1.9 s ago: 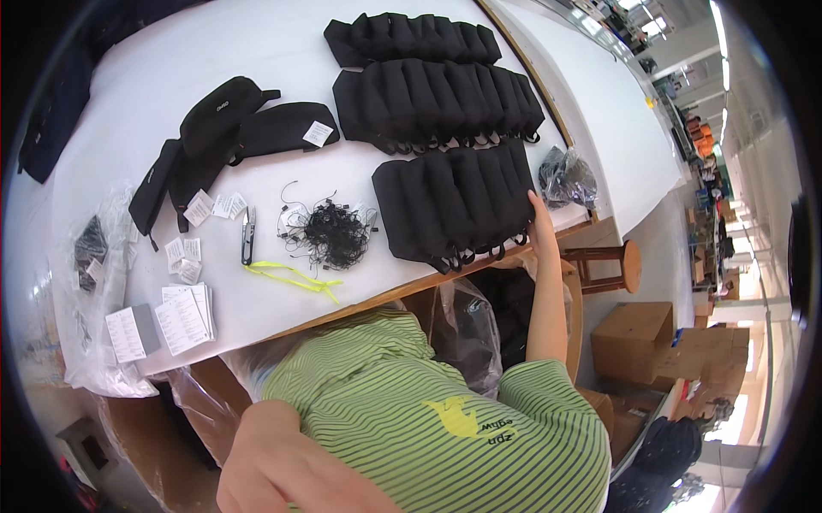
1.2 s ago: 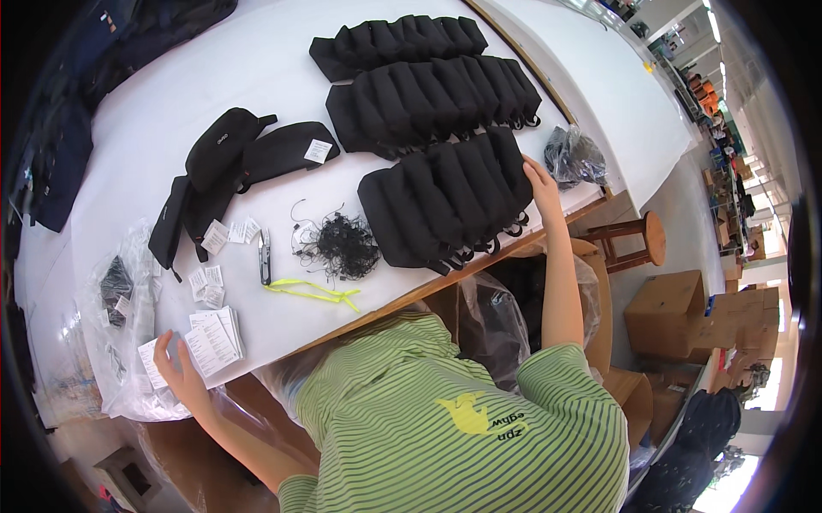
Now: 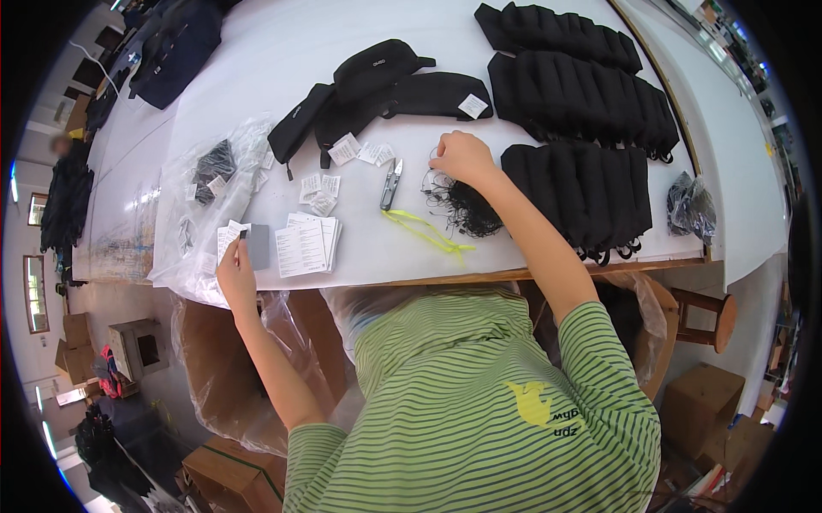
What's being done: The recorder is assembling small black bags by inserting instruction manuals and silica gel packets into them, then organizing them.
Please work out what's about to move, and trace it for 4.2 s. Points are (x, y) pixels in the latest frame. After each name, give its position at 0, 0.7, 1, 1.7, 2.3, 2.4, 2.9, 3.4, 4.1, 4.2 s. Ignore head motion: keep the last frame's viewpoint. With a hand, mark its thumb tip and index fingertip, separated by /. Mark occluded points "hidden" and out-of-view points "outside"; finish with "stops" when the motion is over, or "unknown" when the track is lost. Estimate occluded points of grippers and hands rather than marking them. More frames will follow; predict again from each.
folded black and white instruction tag: (232, 239) (338, 231) (372, 237) (362, 239) (362, 251) (375, 248) (387, 252) (385, 248) (413, 240) (413, 235)
thin black tag string: (430, 173) (427, 156) (406, 130) (452, 147) (435, 237) (439, 233) (415, 229) (413, 228) (440, 222) (443, 221)
left hand: (244, 242)/(240, 239) (351, 246)/(353, 234) (388, 248)/(380, 235) (379, 247)/(373, 229) (353, 249)/(379, 216) (385, 246)/(383, 218) (408, 248)/(398, 224) (410, 248)/(404, 220) (412, 194)/(408, 187) (406, 172)/(401, 164)
right hand: (441, 162)/(446, 157) (426, 143)/(433, 136) (440, 106)/(443, 97) (421, 154)/(421, 148) (431, 200)/(436, 203) (434, 208)/(439, 210) (416, 236)/(423, 228) (417, 238)/(423, 227) (442, 218)/(440, 227) (445, 216)/(443, 225)

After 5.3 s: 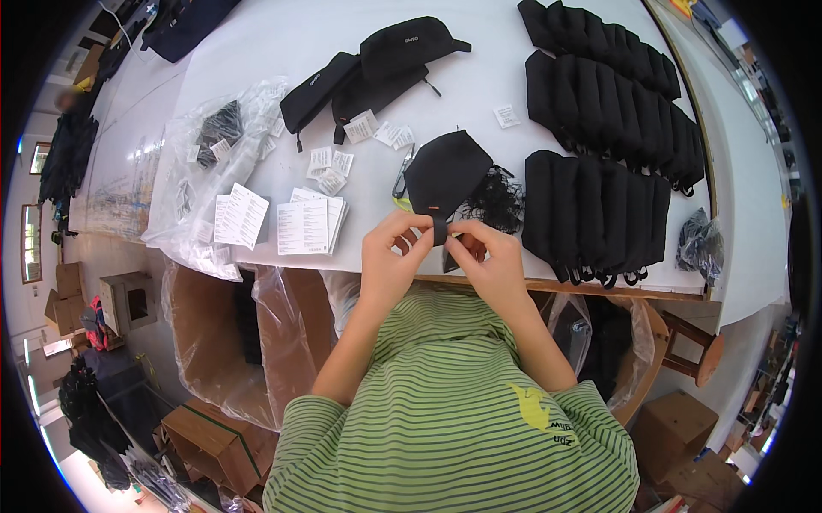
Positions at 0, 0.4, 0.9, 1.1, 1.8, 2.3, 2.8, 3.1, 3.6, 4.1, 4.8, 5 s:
black zippered pouch: (446, 173) (442, 181) (442, 181) (442, 181) (463, 194) (441, 201) (435, 212) (428, 218) (419, 231) (384, 215) (413, 246) (415, 247)
folded black and white instruction tag: (453, 255) (457, 254) (457, 261) (457, 261) (480, 253) (481, 222) (514, 225) (518, 212) (528, 207) (552, 246) (565, 190) (548, 195)
thin black tag string: (441, 231) (453, 235) (452, 247) (451, 247) (487, 270) (504, 268) (520, 261) hidden hidden hidden hidden (518, 236)
left hand: (436, 232)/(433, 225) (430, 242)/(426, 234) (445, 256)/(441, 247) (445, 256)/(441, 247) (454, 211)/(480, 203) (421, 207)/(434, 202) (423, 228)/(432, 214) (417, 232)/(423, 220) (410, 255)/(424, 232) (376, 230)/(374, 217) (408, 259)/(406, 246) (414, 260)/(412, 249)
right hand: (453, 242)/(453, 232) (483, 233)/(486, 221) (465, 240)/(466, 238) (463, 241)/(463, 238) (502, 260)/(500, 262) (538, 266)/(532, 270) (539, 267)/(533, 269) (521, 263)/(526, 232) (523, 207)/(539, 193) (548, 243)/(548, 226) (590, 187)/(575, 194) (559, 177)/(543, 187)

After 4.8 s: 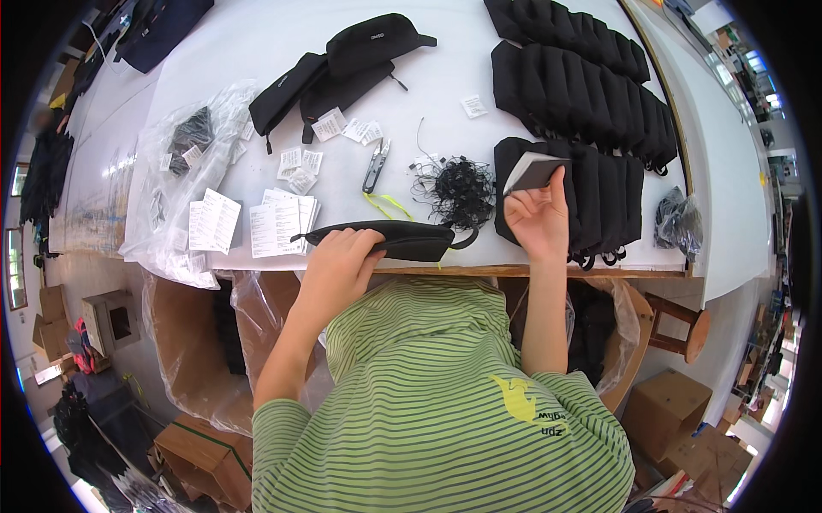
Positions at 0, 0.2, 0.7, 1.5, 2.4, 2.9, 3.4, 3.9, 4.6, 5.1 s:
black zippered pouch: (384, 239) (386, 239) (388, 237) (384, 238) (381, 234) (357, 223) (408, 238) (389, 233) (358, 225) (365, 226)
folded black and white instruction tag: (534, 173) (518, 180) (511, 181) (398, 260) hidden hidden hidden hidden hidden hidden
left hand: (381, 253)/(378, 240) (387, 253)/(384, 242) (388, 255)/(386, 243) (392, 258)/(392, 242) (376, 240)/(366, 216) (378, 237)/(371, 212) (412, 244)/(403, 220) (392, 229)/(401, 220) (360, 218)/(365, 208) (374, 223)/(364, 210)
right hand: (560, 169)/(545, 176) (527, 161)/(512, 171) (515, 167)/(501, 173) (408, 259)/(412, 242) (415, 254)/(415, 244) (411, 232)/(415, 226) (454, 194)/(437, 190) (425, 230)/(429, 220) (426, 285)/(426, 271) (429, 251)/(431, 192)

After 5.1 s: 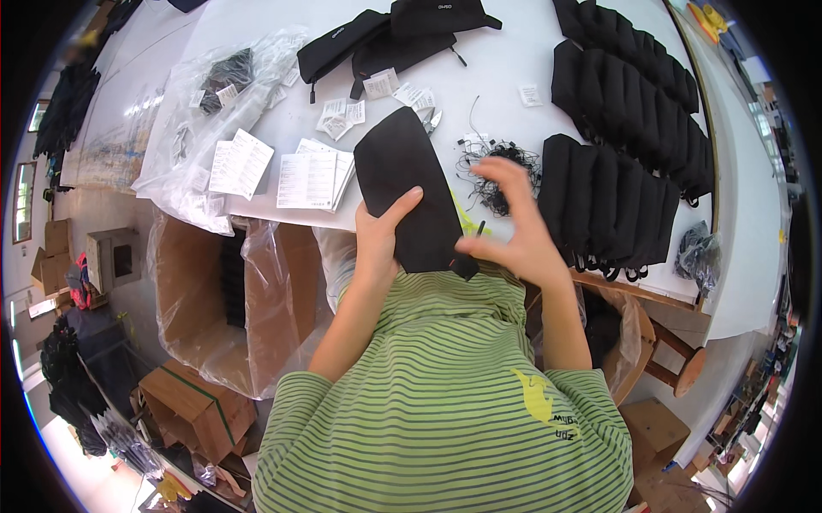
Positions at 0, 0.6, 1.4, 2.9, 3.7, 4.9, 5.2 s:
black zippered pouch: (408, 192) (416, 200) (438, 210) hidden hidden hidden hidden
folded black and white instruction tag: hidden hidden (251, 153) (396, 197) (380, 200) (435, 221) (433, 223)
thin black tag string: hidden hidden hidden (474, 116) (509, 102) (536, 133) (524, 213)
left hand: (419, 191)/(408, 176) (407, 196)/(407, 183) (399, 197)/(387, 177) (386, 196)/(374, 178) (412, 214)/(382, 172) (444, 216)/(434, 206) (445, 222)/(438, 208)
right hand: (471, 230)/(485, 170) (436, 252)/(445, 208) (489, 227)/(488, 211) (491, 116)/(501, 111) (514, 79)/(513, 78) (545, 140)/(553, 140) (516, 205)/(526, 200)

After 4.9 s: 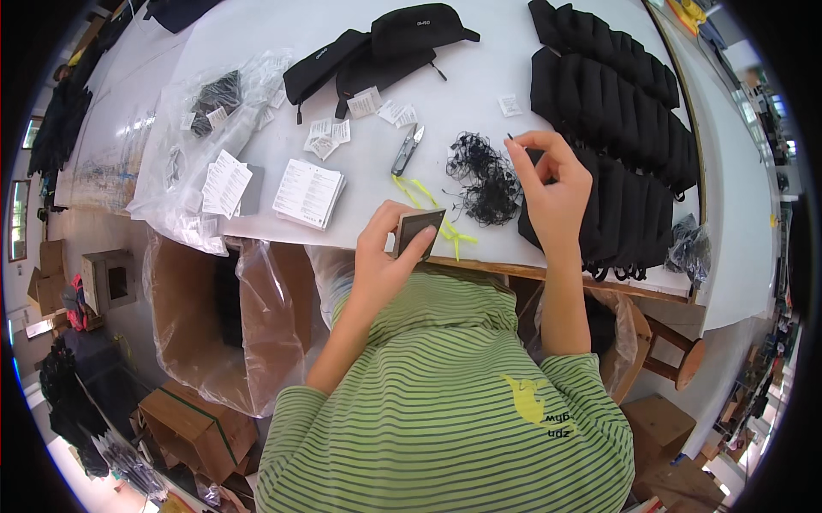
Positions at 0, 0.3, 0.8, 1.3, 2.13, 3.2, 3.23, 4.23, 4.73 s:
black zippered pouch: (381, 72) (381, 72) (381, 72) (381, 72) (381, 72) (412, 166) (412, 167) (400, 172) (400, 172)
folded black and white instruction tag: (419, 233) (417, 235) (415, 244) (420, 244) (437, 260) hidden hidden (425, 219) (432, 261)
thin black tag string: (511, 144) (503, 220) (449, 222) (447, 225) (436, 237) (424, 222) (424, 222) (416, 238) (427, 232)
left hand: (429, 228)/(419, 219) (429, 234)/(423, 221) (431, 242)/(428, 220) (431, 245)/(432, 223) (421, 214)/(418, 215) (411, 230)/(419, 214) (412, 233)/(420, 216) (406, 237)/(404, 226) (416, 233)/(412, 234)
right hand: (521, 149)/(528, 149) (494, 213)/(503, 209) (454, 236)/(460, 225) (453, 234)/(459, 225) (441, 252)/(444, 254) (436, 235)/(436, 227) (434, 237)/(434, 228) (417, 255)/(422, 245) (438, 223)/(434, 227)

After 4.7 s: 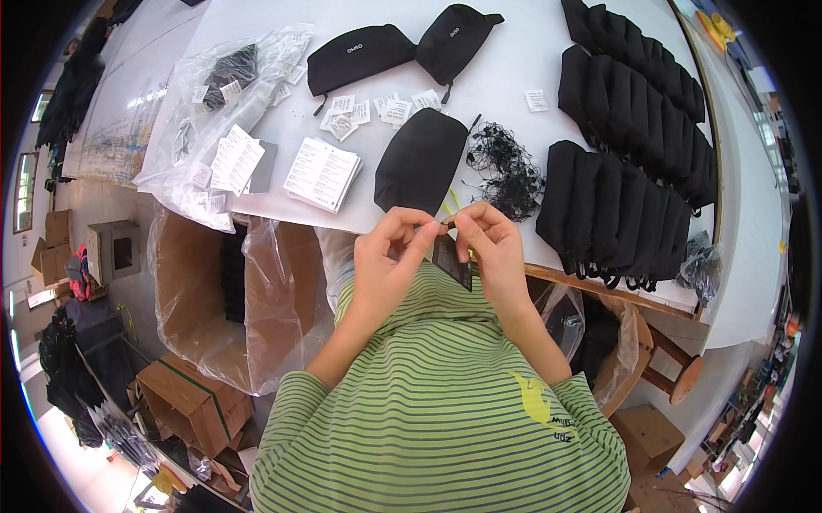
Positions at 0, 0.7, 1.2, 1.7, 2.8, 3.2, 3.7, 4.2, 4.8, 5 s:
black zippered pouch: (420, 160) (420, 160) (420, 160) (428, 169) (407, 154) (411, 153) (410, 142) (437, 161) (479, 279) (477, 270)
folded black and white instruction tag: (451, 259) (459, 245) (456, 264) (487, 261) (476, 219) (456, 217) (558, 220) (624, 216) (605, 200) (606, 203)
thin black tag string: (444, 224) (450, 222) (448, 241) (486, 255) hidden hidden hidden hidden (569, 257) (573, 255)
left hand: (433, 226)/(429, 226) (439, 231)/(434, 229) (450, 248)/(437, 227) (436, 186)/(462, 190) (388, 167)/(394, 149) (397, 161)/(397, 146) (400, 151)/(396, 137) (423, 165)/(422, 154) (461, 291)/(460, 274) (460, 292)/(455, 272)
right hand: (457, 216)/(452, 221) (459, 218)/(456, 224) (455, 240)/(456, 245) (513, 261)/(507, 266) (487, 233)/(501, 201) (464, 219)/(469, 197) (535, 237)/(541, 207) (632, 222)/(620, 214) (616, 201)/(595, 207) (619, 203)/(598, 211)

